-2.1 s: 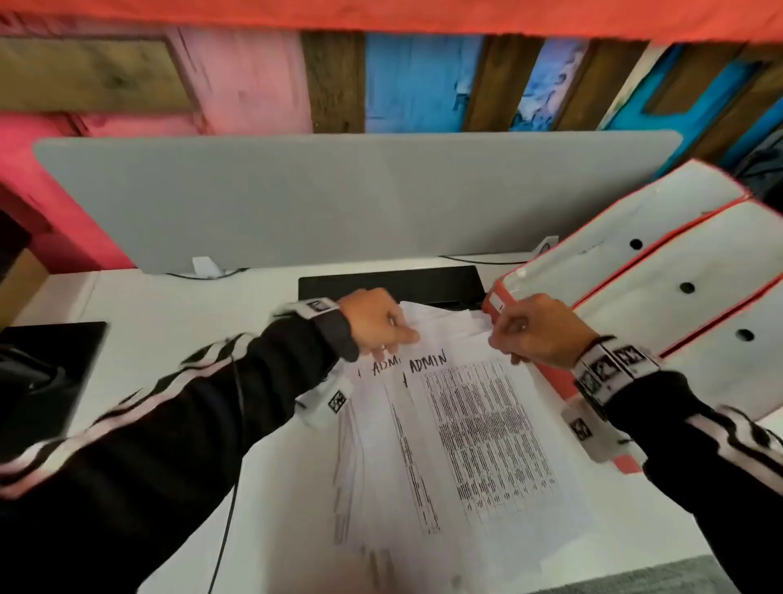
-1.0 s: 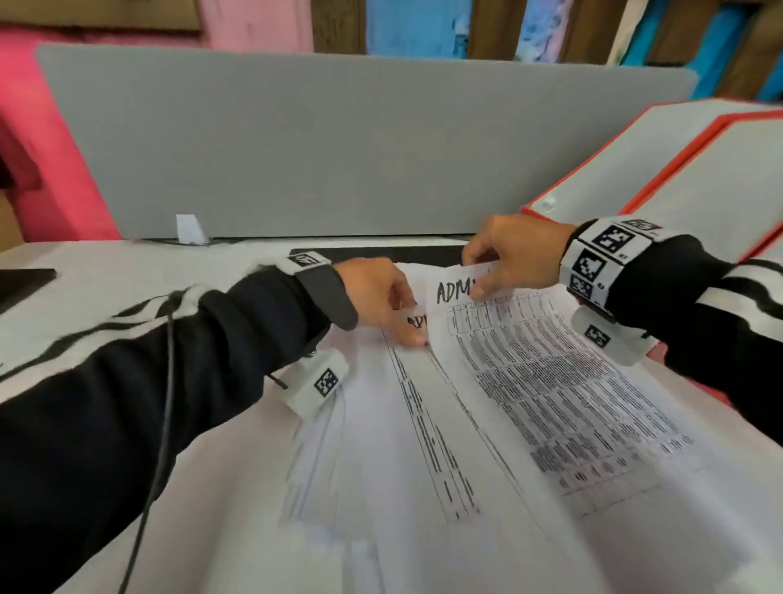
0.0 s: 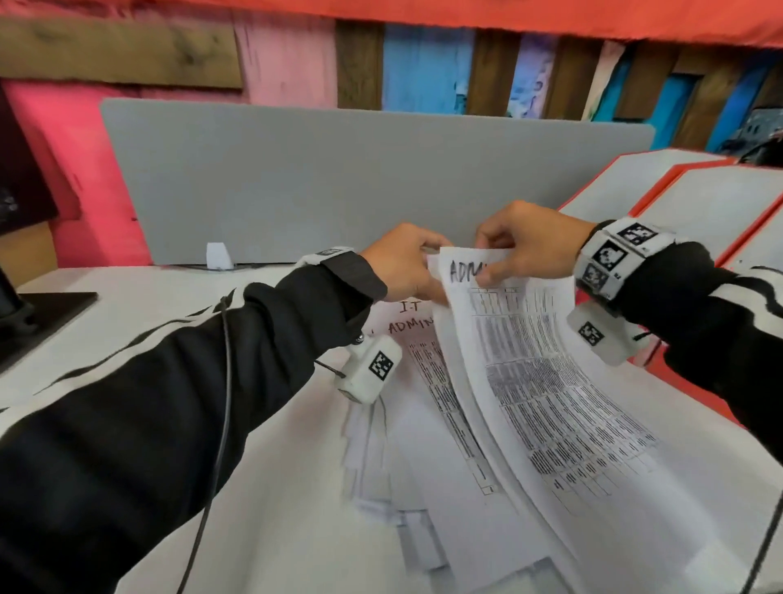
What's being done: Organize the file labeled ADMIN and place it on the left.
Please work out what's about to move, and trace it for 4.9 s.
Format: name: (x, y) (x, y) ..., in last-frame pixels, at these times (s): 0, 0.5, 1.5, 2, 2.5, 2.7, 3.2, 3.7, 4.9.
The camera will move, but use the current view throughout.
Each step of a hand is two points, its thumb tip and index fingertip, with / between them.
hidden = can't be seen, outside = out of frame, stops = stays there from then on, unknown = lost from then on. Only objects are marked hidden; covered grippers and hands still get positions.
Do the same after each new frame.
ADMIN paper sheets: (544, 398) (561, 388) (563, 396) (539, 394) (567, 400) (572, 401) (535, 397) (550, 383) (491, 175)
left hand: (450, 304)/(454, 272) (396, 332)/(376, 320) (379, 328)/(359, 317) (395, 285)/(388, 292) (418, 315)/(395, 308) (396, 341)/(374, 324) (449, 289)/(454, 279) (469, 290)/(461, 302) (445, 206)/(396, 198)
right hand: (480, 282)/(488, 269) (513, 275)/(516, 265) (522, 286)/(529, 280) (485, 287)/(486, 281) (525, 289)/(513, 258) (535, 287)/(527, 274) (493, 288)/(481, 275) (535, 263)/(534, 255) (540, 207)/(534, 182)

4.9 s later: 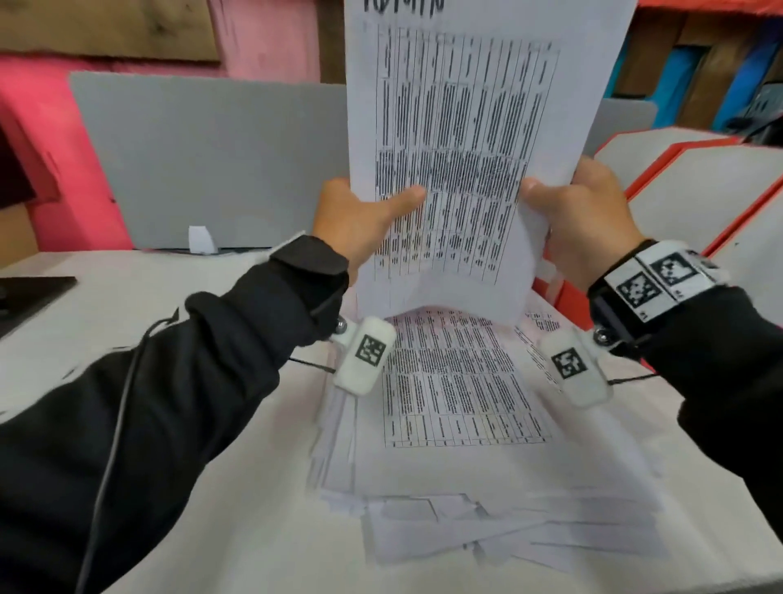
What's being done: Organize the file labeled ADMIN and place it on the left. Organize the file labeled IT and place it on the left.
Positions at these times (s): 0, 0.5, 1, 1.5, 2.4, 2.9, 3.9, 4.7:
ADMIN paper sheets: (459, 153) (440, 187) (198, 228) (86, 313) (116, 317) (114, 316) stops
IT paper sheets: hidden hidden (452, 381) (452, 381) (452, 381) (452, 381) (452, 381) (513, 387)
left hand: (419, 188)/(372, 181) (404, 241)/(368, 257) (146, 255)/(116, 261) (24, 335)/outside (167, 308)/(129, 284) (178, 346)/(188, 320) (415, 339)/(393, 315) (426, 320)/(417, 301)
right hand: (520, 190)/(515, 163) (501, 261)/(489, 237) (493, 356)/(489, 347) (517, 372)/(513, 351) (509, 377)/(496, 356) (487, 373)/(479, 350) (463, 344)/(466, 324) (489, 269)/(483, 266)

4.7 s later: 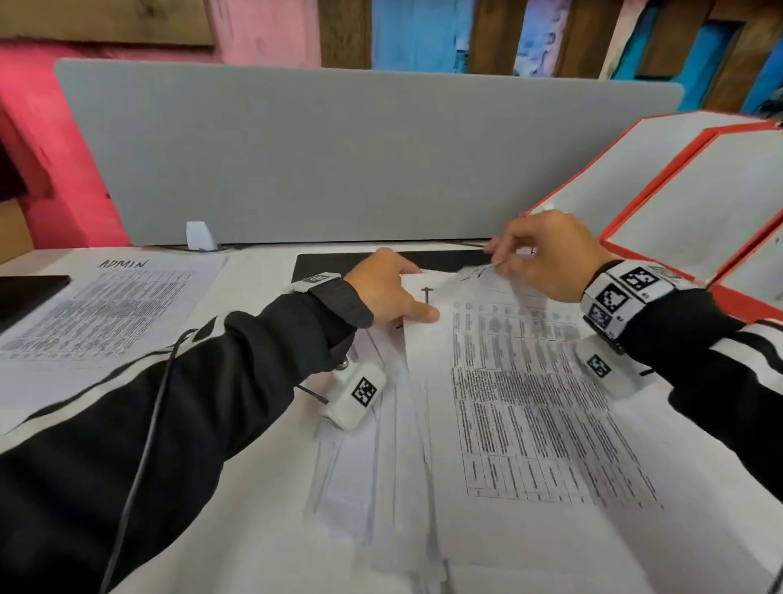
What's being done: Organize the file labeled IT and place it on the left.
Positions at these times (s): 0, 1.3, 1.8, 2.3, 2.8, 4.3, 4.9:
IT paper sheets: (532, 398) (622, 413) (595, 394) (582, 396) (537, 373) (556, 387) (654, 416)
left hand: (436, 322)/(425, 300) (417, 333)/(397, 306) (400, 283)/(389, 275) (436, 253)/(448, 253) (461, 241)/(455, 267) (444, 257)/(440, 218) (408, 338)/(387, 302)
right hand: (503, 266)/(498, 263) (627, 249)/(611, 241) (582, 253)/(567, 252) (554, 257)/(547, 236) (551, 250)/(541, 224) (562, 249)/(565, 236) (627, 257)/(620, 238)

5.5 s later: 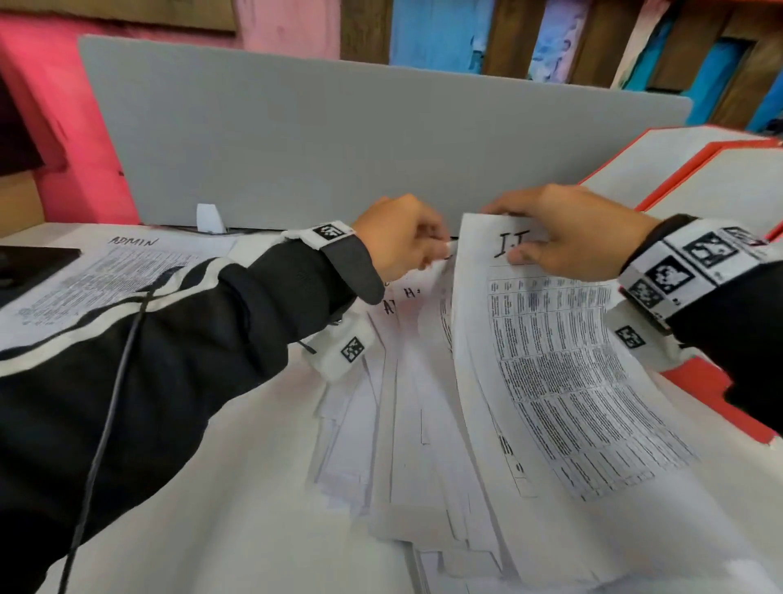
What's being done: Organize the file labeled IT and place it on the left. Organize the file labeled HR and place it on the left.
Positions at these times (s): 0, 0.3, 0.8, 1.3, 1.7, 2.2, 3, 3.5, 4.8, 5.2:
IT paper sheets: (563, 374) (536, 350) (528, 190) (536, 173) (532, 154) (416, 158) (271, 294) (277, 305) (262, 267) (262, 267)
HR paper sheets: hidden hidden (554, 407) (554, 407) (554, 407) (554, 407) (554, 407) (554, 407) (554, 407) (548, 393)
left hand: (436, 248)/(433, 254) (505, 233)/(476, 216) (463, 163)/(462, 169) (493, 158)/(473, 148) (481, 161)/(464, 160) (361, 175)/(350, 183) (226, 312)/(219, 301) (244, 319)/(209, 306) (432, 318)/(398, 286) (403, 294)/(395, 280)
right hand: (505, 256)/(485, 229) (499, 227)/(501, 210) (587, 179)/(592, 157) (596, 186)/(601, 156) (592, 198)/(592, 151) (518, 287)/(533, 271) (533, 420)/(506, 359) (536, 419)/(508, 359) (466, 314)/(471, 291) (462, 333)/(462, 308)

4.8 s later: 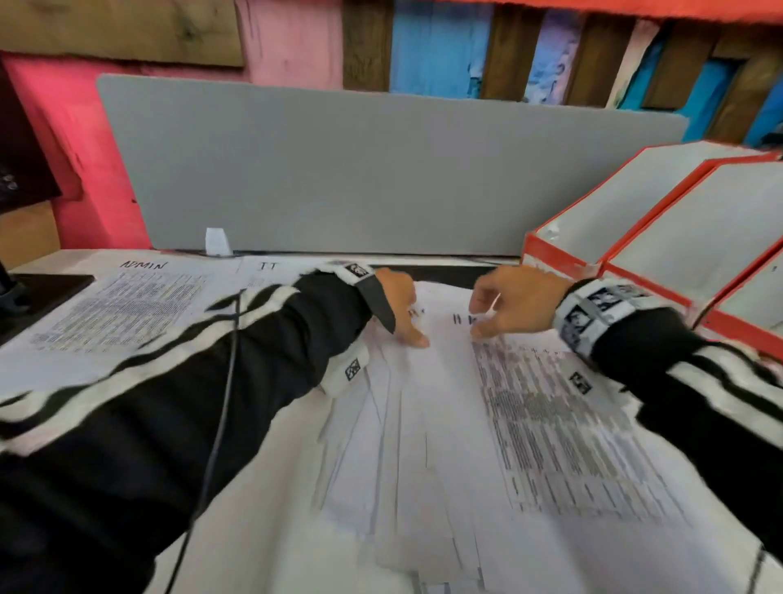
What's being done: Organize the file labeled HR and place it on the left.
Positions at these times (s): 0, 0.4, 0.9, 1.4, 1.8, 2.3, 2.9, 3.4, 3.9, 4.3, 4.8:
HR paper sheets: (551, 423) (549, 418) (515, 379) (512, 374) (489, 368) (476, 361) (498, 360) (489, 358) (512, 361) (498, 364) (516, 366)
left hand: (435, 340)/(400, 308) (405, 316)/(397, 302) (395, 322)/(366, 307) (420, 346)/(407, 317) (409, 308)/(394, 303) (440, 276)/(432, 277) (404, 309)/(390, 297) (445, 269)/(419, 288) (385, 324)/(376, 309) (390, 296)/(384, 282) (435, 288)/(406, 298)
right hand: (468, 335)/(472, 312) (465, 354)/(464, 329) (513, 271)/(507, 267) (474, 309)/(468, 299) (455, 302)/(451, 296) (455, 298)/(453, 289) (488, 280)/(482, 268) (485, 287)/(481, 256) (496, 276)/(484, 259) (478, 288)/(473, 278) (509, 276)/(496, 255)

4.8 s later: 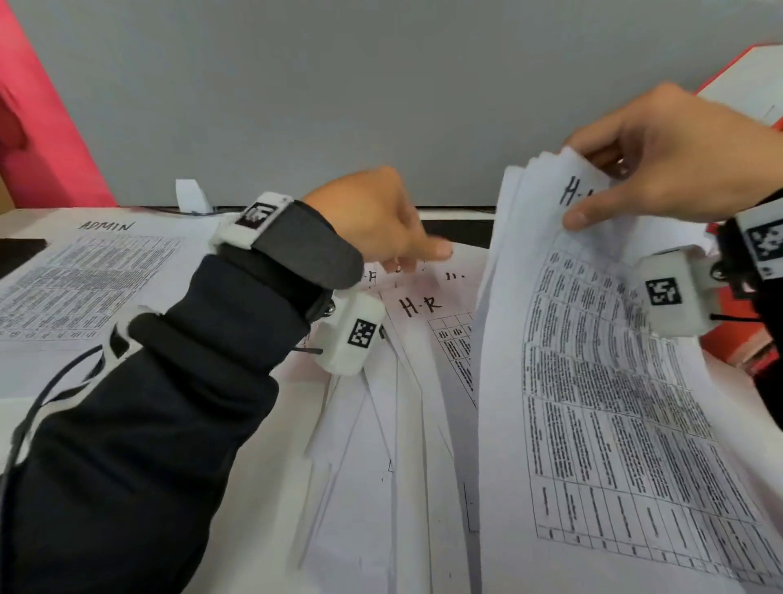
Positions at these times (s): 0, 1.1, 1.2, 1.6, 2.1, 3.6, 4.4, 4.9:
HR paper sheets: (606, 392) (587, 404) (601, 397) (604, 401) (585, 412) (597, 399) (617, 361) (526, 131)
left hand: (457, 249)/(418, 263) (497, 215)/(473, 223) (490, 224)/(446, 247) (421, 329)/(401, 294) (415, 287)/(391, 253) (420, 290)/(414, 268) (601, 195)/(547, 166) (456, 39)/(429, 33)
right hand: (562, 231)/(546, 202) (529, 251)/(520, 222) (558, 238)/(544, 188) (560, 235)/(541, 210) (518, 260)/(501, 242) (550, 242)/(541, 227) (586, 210)/(605, 132) (666, 26)/(646, 6)

